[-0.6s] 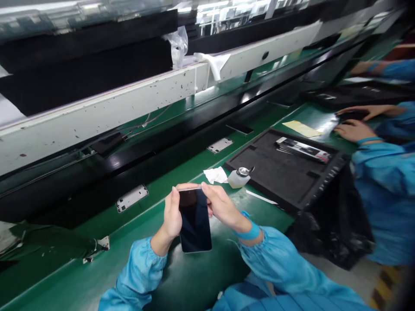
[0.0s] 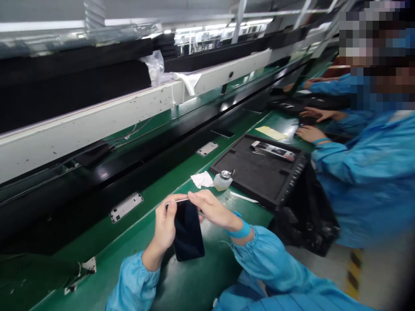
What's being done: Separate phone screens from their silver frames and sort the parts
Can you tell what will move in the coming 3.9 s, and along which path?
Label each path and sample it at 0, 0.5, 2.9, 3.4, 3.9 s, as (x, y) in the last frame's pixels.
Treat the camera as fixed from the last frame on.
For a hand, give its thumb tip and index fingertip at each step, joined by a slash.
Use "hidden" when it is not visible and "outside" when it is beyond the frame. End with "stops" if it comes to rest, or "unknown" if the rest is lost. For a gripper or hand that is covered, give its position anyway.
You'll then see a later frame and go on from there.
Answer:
silver phone frame: (187, 230) (168, 214) (208, 137) stops
phone screen panel: (187, 230) (168, 214) (208, 137) stops
silver phone frame: (207, 149) (207, 149) (193, 140) (181, 173) (176, 177)
stack of phone screens: (274, 151) (274, 151) hidden (275, 154) (257, 175)
left hand: (175, 197)/(187, 198) (134, 188)/(148, 183) (192, 142)/(180, 135) (172, 156)/(160, 157) (155, 159)/(165, 159)
right hand: (187, 194)/(187, 216) (188, 230)/(198, 247) unknown

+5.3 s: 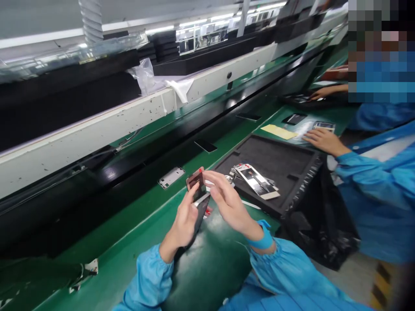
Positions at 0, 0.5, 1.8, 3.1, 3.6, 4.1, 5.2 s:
silver phone frame: (196, 216) (206, 210) (179, 237) (159, 222) (149, 245) (153, 243) (164, 211)
phone screen panel: (196, 184) (203, 186) (191, 196) (219, 207) (221, 215) (223, 224) (178, 207)
left hand: (194, 204)/(199, 183) (215, 221)/(204, 186) (150, 197)/(187, 185) (124, 196)/(143, 177) (114, 213)/(143, 200) (117, 218)/(145, 196) (149, 200)/(151, 187)
right hand: (212, 187)/(202, 176) (206, 177)/(209, 176) unknown

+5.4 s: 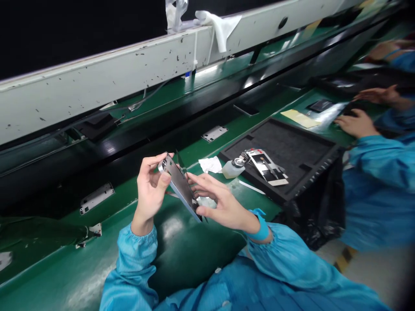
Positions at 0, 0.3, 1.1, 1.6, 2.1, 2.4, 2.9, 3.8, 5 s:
silver phone frame: (181, 187) (183, 187) (197, 199) (207, 202) (181, 186) (181, 184) (185, 176) (224, 126) (224, 126)
phone screen panel: (189, 184) (185, 182) (197, 199) (207, 202) (181, 186) (181, 184) (185, 176) (224, 126) (224, 126)
silver phone frame: (214, 133) (214, 133) (214, 133) (214, 133) (214, 133) (214, 133) (214, 133) (214, 133) (203, 161)
stack of phone screens: (266, 168) (266, 168) (266, 168) (266, 168) (266, 168) (266, 168) (266, 168) (264, 159) hidden
left hand: (167, 173)/(168, 159) (173, 170)/(171, 160) (175, 164)/(198, 166) (203, 171)/(209, 169) (150, 153)/(163, 154) (145, 158)/(159, 156) (142, 164)/(160, 155) (206, 115)/(197, 114) (168, 152)/(162, 149)
right hand: (196, 212)/(184, 174) (189, 209)/(181, 171) (207, 163)/(194, 185) (207, 164)/(210, 187) (199, 200)/(204, 219) (193, 200)/(204, 211) (185, 205)/(194, 213) (265, 169)/(267, 159) unknown

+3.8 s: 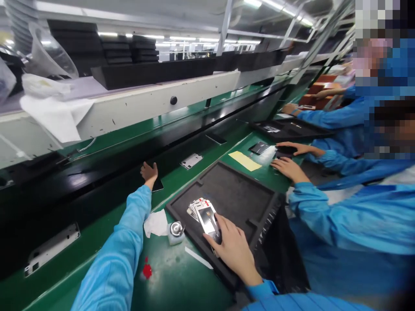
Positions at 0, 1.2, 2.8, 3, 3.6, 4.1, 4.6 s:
silver phone frame: (191, 161) (124, 232) (141, 276) (133, 272) (85, 303) outside outside
stack of phone screens: (206, 220) hidden (200, 246) stops
left hand: (156, 162)/(149, 159) (43, 252)/(72, 224) outside outside/(80, 297) outside/(29, 286) outside outside

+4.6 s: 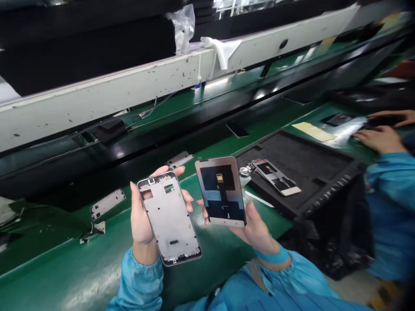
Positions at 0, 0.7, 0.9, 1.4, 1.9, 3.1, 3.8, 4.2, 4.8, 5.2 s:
silver phone frame: (170, 219) (148, 208) (146, 208) (149, 205) (174, 206) (195, 225) (181, 213) (162, 208) (168, 200) (179, 197)
phone screen panel: (221, 192) (209, 208) (205, 209) (200, 200) (178, 197) (195, 225) (181, 213) (162, 208) (168, 200) (179, 197)
left hand: (132, 177)/(166, 166) (127, 182)/(146, 160) (126, 185)/(145, 161) (138, 194)/(143, 173) (167, 189)/(164, 174) (181, 186)/(204, 180) (164, 175)/(179, 175) (128, 174)/(155, 167) (127, 177)/(151, 168) (133, 174)/(155, 167)
right hand: (242, 200)/(203, 200) (218, 234)/(206, 199) (215, 236)/(201, 201) (210, 232)/(198, 193) (187, 226)/(179, 187) (206, 186)/(190, 202) (199, 198)/(184, 205) (191, 221)/(198, 242) (175, 231)/(179, 241) (197, 203)/(194, 227)

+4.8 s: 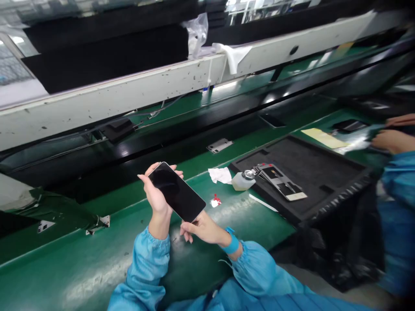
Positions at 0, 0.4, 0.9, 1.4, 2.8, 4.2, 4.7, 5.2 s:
silver phone frame: (176, 193) (198, 188) (210, 159) (216, 146) (225, 133) stops
phone screen panel: (176, 193) (198, 188) (210, 159) (216, 146) (225, 133) stops
silver phone frame: (220, 145) (220, 145) (220, 145) (220, 145) (198, 167) (194, 152) (180, 167) (199, 186)
phone screen panel: (282, 182) (282, 182) (286, 177) (277, 178) hidden (195, 149) (202, 163) (218, 174)
left hand: (137, 171)/(158, 165) (142, 169)/(162, 164) (182, 142)/(188, 143) (201, 134)/(195, 135) (176, 151)/(197, 160) (202, 170)/(202, 152) (168, 153)/(197, 148) (190, 171)/(217, 168)
right hand: (179, 225)/(182, 236) (202, 200)/(197, 224) (298, 177)/(282, 185) (283, 187)/(290, 183) unknown

